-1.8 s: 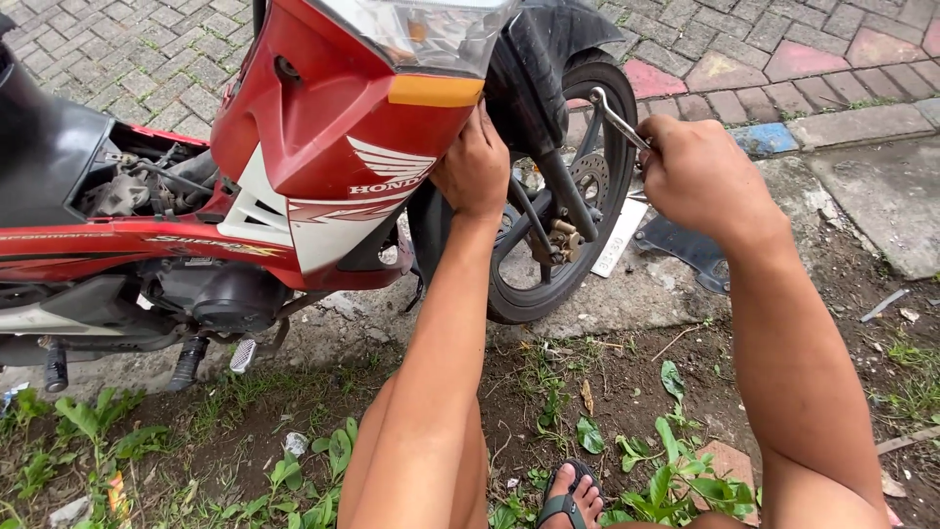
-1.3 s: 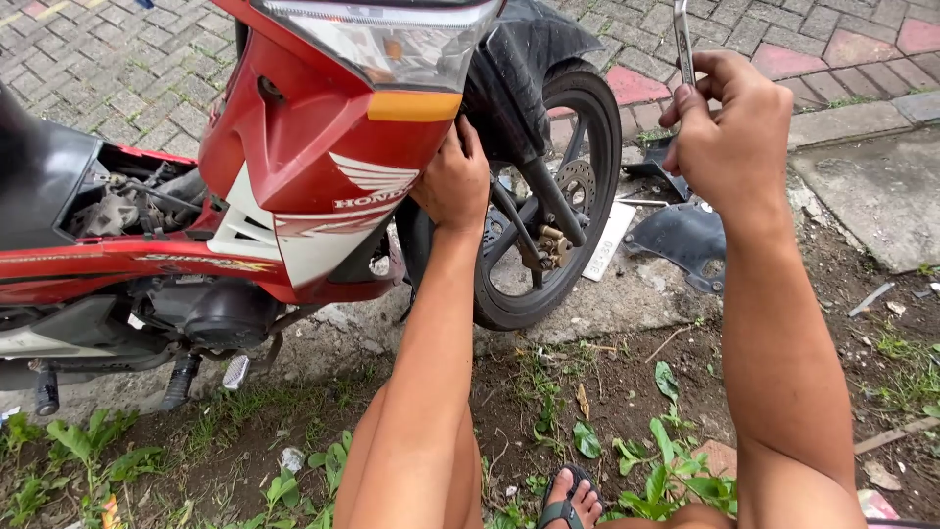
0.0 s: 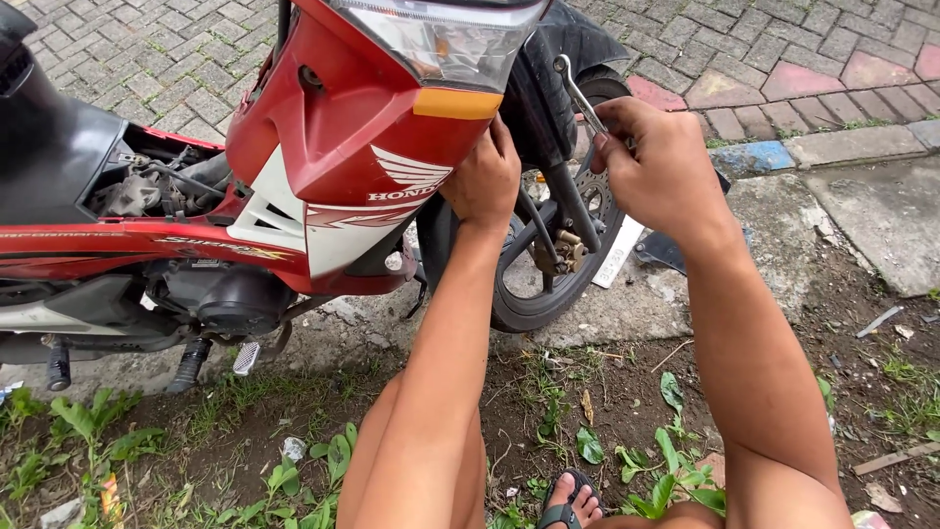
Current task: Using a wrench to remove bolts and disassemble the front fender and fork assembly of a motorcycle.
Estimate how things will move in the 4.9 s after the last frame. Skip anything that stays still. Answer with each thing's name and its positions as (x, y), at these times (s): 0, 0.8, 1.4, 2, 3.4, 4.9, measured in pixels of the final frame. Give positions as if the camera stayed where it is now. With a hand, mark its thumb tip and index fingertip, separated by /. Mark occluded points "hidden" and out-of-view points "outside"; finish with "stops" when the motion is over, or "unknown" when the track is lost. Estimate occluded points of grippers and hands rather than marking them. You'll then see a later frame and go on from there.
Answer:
silver offset ring wrench: (590, 115) (574, 124) (570, 129) (557, 133) (564, 144) (532, 123)
left hand: (499, 113)/(476, 109) (493, 110)/(486, 113) (492, 114)/(483, 108) (492, 114)/(480, 111) (491, 110)/(489, 107) (517, 205)/(489, 143)
right hand: (598, 139)/(591, 115) (593, 151)/(570, 132) (590, 154)/(569, 140) (578, 160)/(558, 148) (579, 162)/(574, 151) (581, 151)/(538, 113)

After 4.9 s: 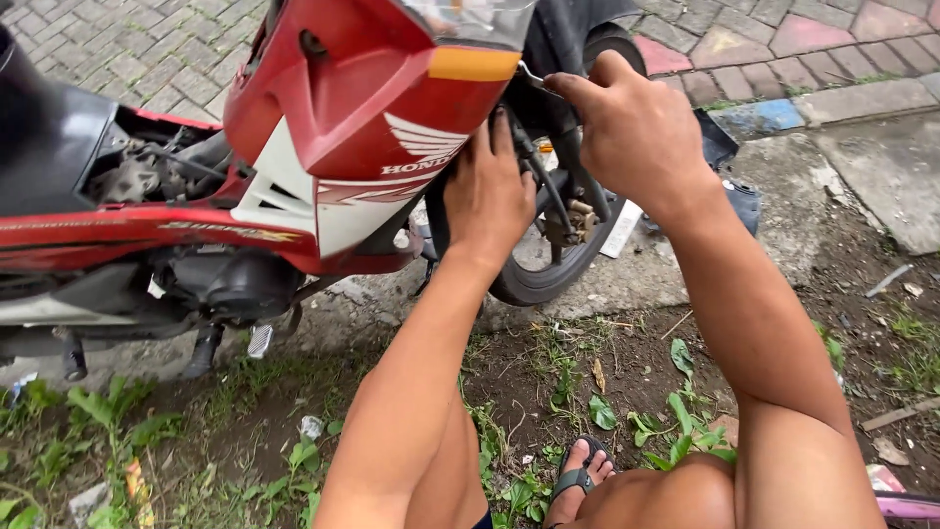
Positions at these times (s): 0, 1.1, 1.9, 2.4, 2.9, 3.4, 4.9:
silver offset ring wrench: (546, 87) (532, 114) (541, 98) (529, 91) (526, 111) (544, 100) (540, 116)
right hand: (598, 115)/(552, 76) (552, 147)/(545, 116) (570, 110)/(546, 84) (559, 103)/(556, 107) (555, 134)/(549, 129) (568, 113)/(573, 119) (571, 135)/(573, 138)

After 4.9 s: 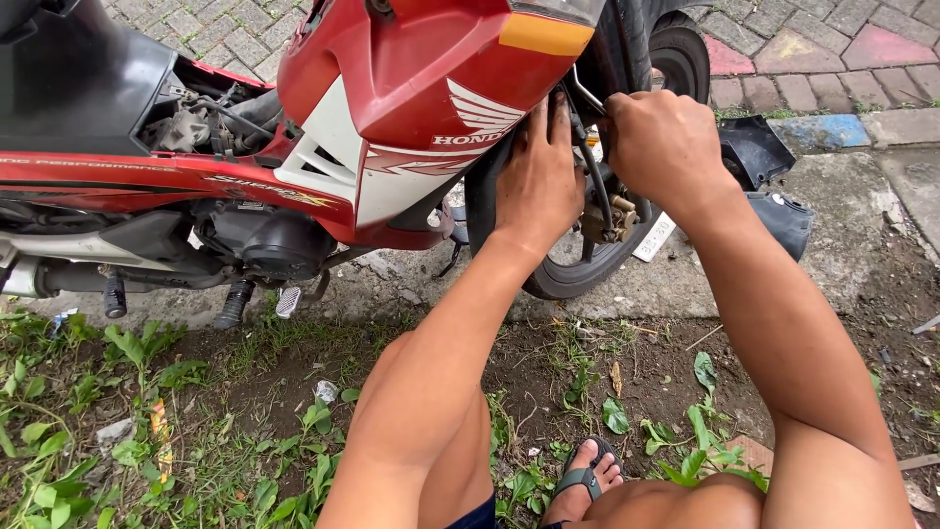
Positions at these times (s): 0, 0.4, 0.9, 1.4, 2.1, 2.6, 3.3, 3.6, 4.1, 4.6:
silver offset ring wrench: (595, 103) (595, 86) (591, 76) (583, 99) (599, 80) (580, 95) (625, 58) (608, 79) (583, 72) (580, 93)
right hand: (626, 125)/(626, 129) (635, 96)/(628, 114) (639, 105)/(629, 107) (598, 119)/(606, 124) (641, 96)/(636, 108) (607, 121)/(604, 118) (652, 79)/(642, 76) (643, 97)/(638, 93) (618, 97)/(612, 101) (606, 122)/(599, 124)

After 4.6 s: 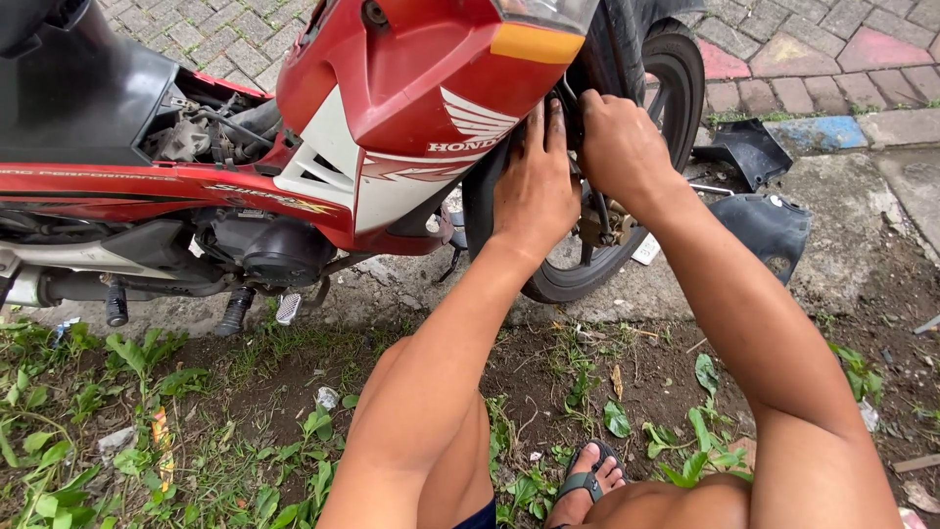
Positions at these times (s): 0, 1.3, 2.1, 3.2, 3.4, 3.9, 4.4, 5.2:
right hand: (601, 126)/(594, 128) (623, 106)/(619, 111) (586, 128)/(590, 124) (615, 112)/(608, 110) (616, 113)/(615, 118) (605, 130)/(606, 137) (615, 119)/(609, 120) (611, 138)/(607, 137)

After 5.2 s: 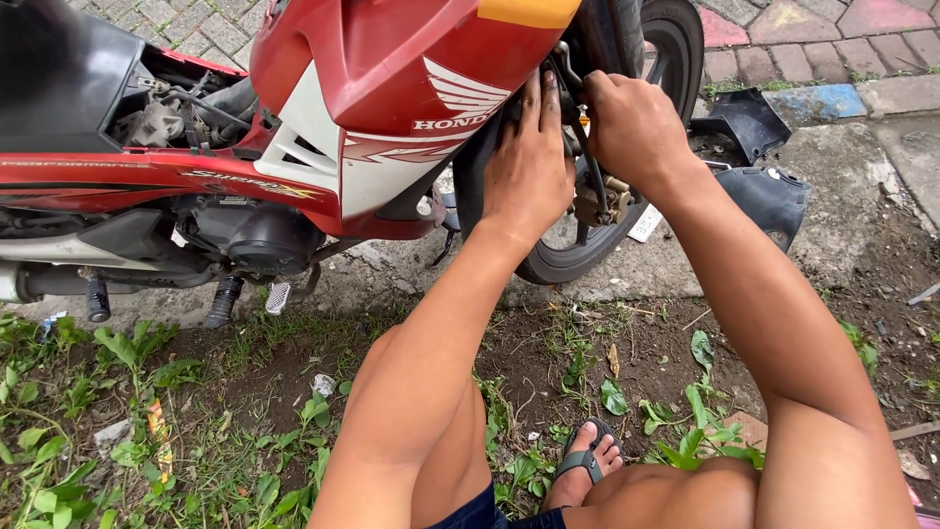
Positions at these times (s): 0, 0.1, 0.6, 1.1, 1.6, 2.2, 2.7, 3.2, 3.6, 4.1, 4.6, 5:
silver offset ring wrench: (576, 78) (579, 74) (577, 52) (572, 77) (576, 54) (568, 73) (572, 61) (567, 50) (578, 53) (566, 59) stops
right hand: (607, 111)/(603, 110) (601, 99)/(603, 102) (615, 81)/(609, 83) (592, 99)/(595, 106) (613, 83)/(607, 88) (602, 105)/(594, 101) (595, 89)/(597, 84) (599, 82)/(593, 84) (614, 84)/(610, 77) (580, 82)/(589, 89) (589, 93)/(595, 95) (590, 86)/(589, 96)

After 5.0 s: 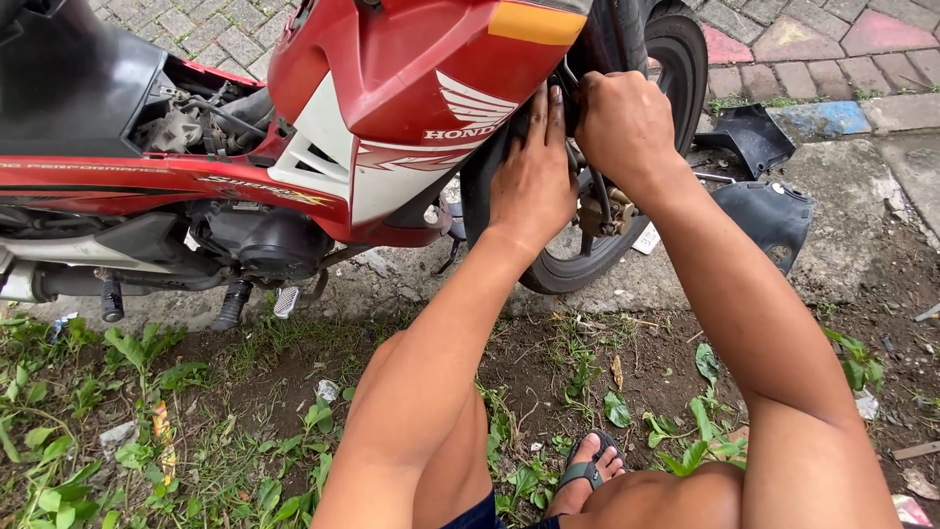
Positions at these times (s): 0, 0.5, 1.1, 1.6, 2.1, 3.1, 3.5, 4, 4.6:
silver offset ring wrench: (573, 79) (578, 84) (590, 72) hidden hidden (573, 80) (588, 84) (593, 65) (580, 61)
right hand: (595, 102)/(594, 112) (611, 116)/(605, 112) (624, 85)/(618, 89) (601, 91)/(594, 93) (612, 84)/(597, 89) (597, 110)/(597, 115) (618, 106)/(601, 97) (627, 75)/(627, 89) (620, 87)/(609, 89)

